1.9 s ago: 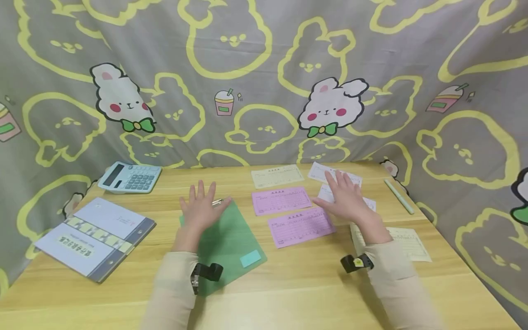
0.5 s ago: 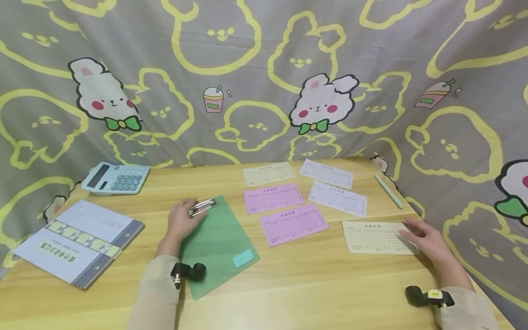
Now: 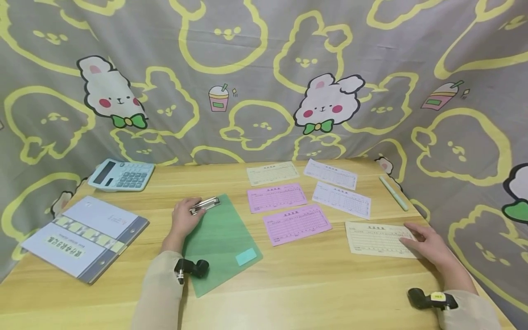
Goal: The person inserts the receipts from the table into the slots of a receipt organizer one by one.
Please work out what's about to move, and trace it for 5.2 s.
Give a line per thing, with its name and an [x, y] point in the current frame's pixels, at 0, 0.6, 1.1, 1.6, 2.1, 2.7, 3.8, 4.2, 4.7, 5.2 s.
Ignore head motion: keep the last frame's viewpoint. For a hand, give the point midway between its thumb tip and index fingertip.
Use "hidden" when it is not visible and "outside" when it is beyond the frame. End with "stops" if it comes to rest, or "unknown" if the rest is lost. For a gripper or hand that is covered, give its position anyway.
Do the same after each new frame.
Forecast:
pale yellow receipt: [383, 240] [383, 241] [383, 241] [382, 241] [382, 241] [385, 240] [334, 206] [294, 200] [252, 211] [226, 221]
right hand: [406, 231] [404, 234] [405, 237] [405, 233] [405, 235] [409, 231] [367, 209] [324, 202] [282, 205] [256, 213]

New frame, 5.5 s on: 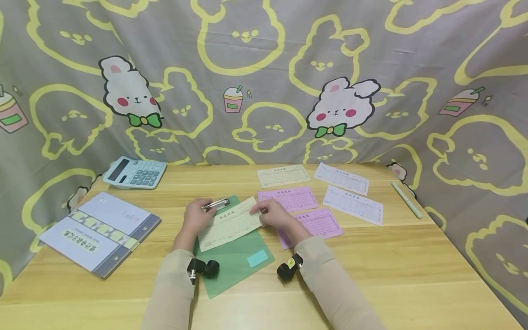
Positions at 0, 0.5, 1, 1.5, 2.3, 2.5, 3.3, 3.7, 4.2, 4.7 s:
pale yellow receipt: [229, 225] [226, 224] [225, 224] [226, 223] [224, 219] stops
right hand: [257, 218] [248, 219] [245, 218] [243, 223] [244, 218] [244, 217] [241, 213] [243, 210] [263, 209] [311, 209]

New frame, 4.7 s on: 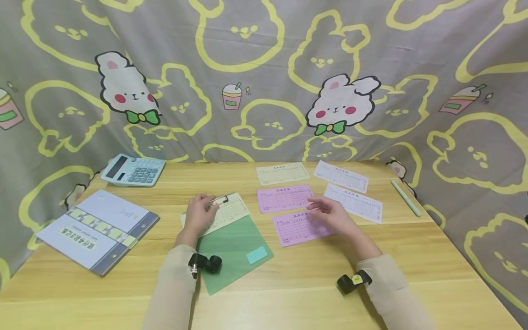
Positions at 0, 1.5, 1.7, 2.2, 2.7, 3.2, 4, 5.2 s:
pink receipt: [304, 226] [306, 226] [306, 226] [307, 226] [307, 228] [307, 230] [308, 227] [288, 212]
right hand: [310, 207] [328, 218] [327, 219] [328, 218] [328, 218] [327, 222] [331, 217] [313, 201]

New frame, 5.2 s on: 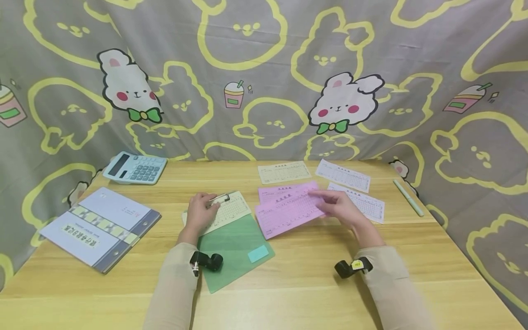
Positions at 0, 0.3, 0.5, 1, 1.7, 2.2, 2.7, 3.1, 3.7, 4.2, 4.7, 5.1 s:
pink receipt: [290, 212] [267, 211] [254, 215] [234, 220] [225, 219] stops
right hand: [315, 201] [292, 201] [277, 206] [256, 213] [243, 214] [242, 214] [242, 214] stops

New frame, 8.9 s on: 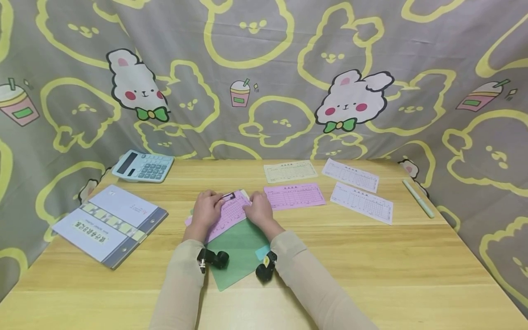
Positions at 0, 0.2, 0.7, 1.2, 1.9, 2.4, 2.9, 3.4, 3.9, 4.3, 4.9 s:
right hand: [247, 206] [246, 206] [246, 202] [248, 203] [265, 186] [319, 187] [382, 195] [397, 203] [391, 206] [390, 207] [394, 204]

